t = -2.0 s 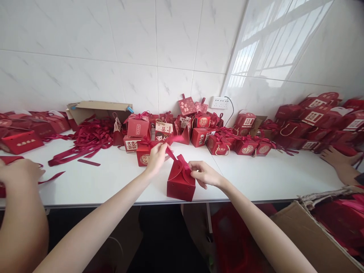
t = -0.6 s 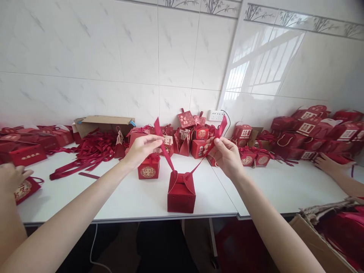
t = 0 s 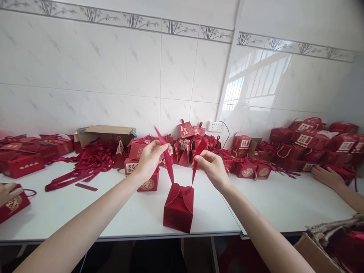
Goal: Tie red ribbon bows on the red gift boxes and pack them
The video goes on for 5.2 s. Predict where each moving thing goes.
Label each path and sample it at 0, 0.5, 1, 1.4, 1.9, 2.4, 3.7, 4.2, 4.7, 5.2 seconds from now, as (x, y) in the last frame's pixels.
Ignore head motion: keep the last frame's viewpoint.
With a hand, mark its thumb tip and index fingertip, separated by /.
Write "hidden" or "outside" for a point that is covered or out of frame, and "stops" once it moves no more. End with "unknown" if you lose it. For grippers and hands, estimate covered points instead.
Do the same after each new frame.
red satin ribbon: (173, 179) (175, 169) (185, 156) (187, 154) (185, 159) (185, 160) (181, 195) (181, 198) stops
left hand: (168, 144)/(166, 146) (184, 145)/(180, 148) (190, 150)/(189, 151) (191, 147)/(188, 153) (187, 145)/(184, 152) (190, 150)/(185, 157) (141, 196)/(139, 198) (172, 194)/(166, 204) (169, 201)/(159, 208) (174, 195)/(166, 202)
right hand: (195, 156)/(198, 160) (189, 152)/(193, 157) (187, 152)/(192, 150) (188, 150)/(190, 150) (187, 163)/(186, 164) (192, 161)/(186, 152) (231, 212)/(232, 210) (192, 193)/(192, 207) (196, 202)/(201, 208) (190, 191)/(187, 197)

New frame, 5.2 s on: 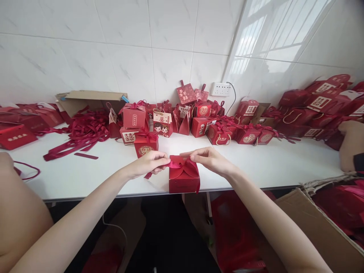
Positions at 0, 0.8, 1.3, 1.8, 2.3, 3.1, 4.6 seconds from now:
left hand: (173, 161)/(165, 168) (171, 165)/(175, 168) (184, 157)/(178, 163) (184, 154)/(182, 154) (185, 166)/(184, 165) (181, 157)/(184, 166) (171, 160)/(172, 169)
right hand: (190, 157)/(187, 163) (184, 160)/(185, 155) (184, 162)/(181, 162) (183, 163)/(192, 158) (186, 161)/(192, 161) (186, 167)/(186, 166) (203, 166)/(196, 172)

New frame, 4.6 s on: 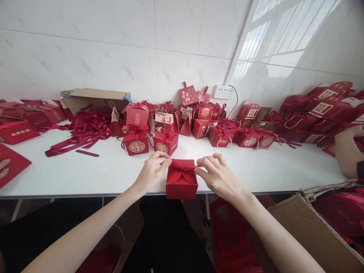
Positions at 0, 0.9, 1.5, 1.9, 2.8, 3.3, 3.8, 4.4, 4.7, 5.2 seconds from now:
red gift box with petal-fold top: (182, 180) (183, 179) (183, 179) (182, 181) (181, 185) (184, 182) (183, 179) (185, 178) (182, 176) (174, 169)
red satin ribbon: (183, 168) (181, 170) (182, 171) (182, 173) (187, 173) (186, 171) (183, 170) (185, 169) (183, 165) (173, 158)
left hand: (173, 160)/(173, 169) (172, 172)/(167, 177) (170, 171)/(165, 179) (172, 169)/(169, 169) (185, 176)/(190, 173) (184, 172)/(187, 162) (170, 165)/(162, 179) (170, 168)/(169, 173) (170, 172)/(162, 151) (165, 161)/(163, 154)
right hand: (204, 167)/(197, 174) (188, 167)/(197, 177) (193, 170)/(202, 178) (201, 162)/(199, 173) (182, 158)/(186, 153) (196, 164)/(203, 180) (194, 166)/(203, 178) (200, 166)/(205, 179) (204, 169)/(199, 170) (192, 174)/(195, 168)

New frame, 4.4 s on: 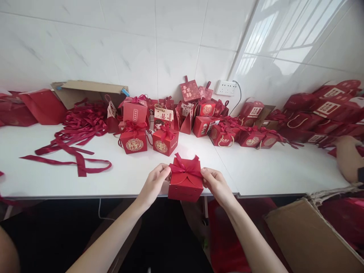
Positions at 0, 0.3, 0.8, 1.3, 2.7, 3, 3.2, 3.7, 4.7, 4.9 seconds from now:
red gift box with petal-fold top: (185, 180) (182, 178) (174, 170) (177, 174) (215, 201) (215, 202) (215, 203) (213, 202) (216, 201) (212, 206)
red satin ribbon: (185, 170) (184, 166) (173, 158) (178, 168) (222, 203) (221, 203) (221, 204) (218, 200) (220, 201) (215, 203)
left hand: (170, 169)/(169, 174) (169, 174)/(161, 150) (164, 161)/(162, 153) (159, 171)/(157, 168) (219, 196)/(210, 197) (221, 193)/(210, 194) (224, 198)/(212, 197) (216, 192)/(214, 192) (212, 189)/(208, 191) (211, 194)/(209, 198)
right hand: (202, 168)/(207, 182) (207, 171)/(200, 171) (193, 176)/(196, 169) (179, 191)/(196, 156) (222, 223)/(231, 182) (221, 226)/(231, 183) (220, 227)/(230, 183) (219, 226)/(228, 183) (225, 225)/(234, 184) (225, 227)/(231, 186)

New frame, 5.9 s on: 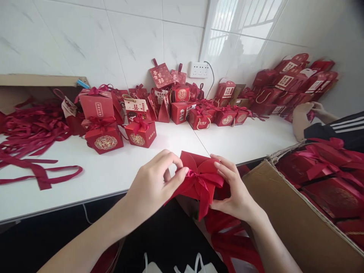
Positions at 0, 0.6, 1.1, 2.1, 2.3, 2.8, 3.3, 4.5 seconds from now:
red gift box with petal-fold top: (197, 177) (227, 175) (229, 173) (251, 179) (269, 181) (296, 176) (289, 179) (271, 179)
red satin ribbon: (198, 177) (226, 181) (229, 175) (247, 184) (277, 181) hidden hidden (271, 173)
left hand: (184, 170)/(180, 174) (206, 166)/(202, 166) (213, 171)/(213, 171) (227, 172)/(230, 171) (213, 145)/(211, 146) (194, 141)/(193, 142) (257, 192)/(266, 162) (257, 162)/(253, 164)
right hand: (207, 194)/(215, 163) (225, 194)/(268, 175) (230, 191)/(262, 169) (246, 204)/(299, 181) (266, 208)/(333, 180) (344, 187)/(311, 178) (317, 183)/(281, 172) (266, 202)/(310, 176)

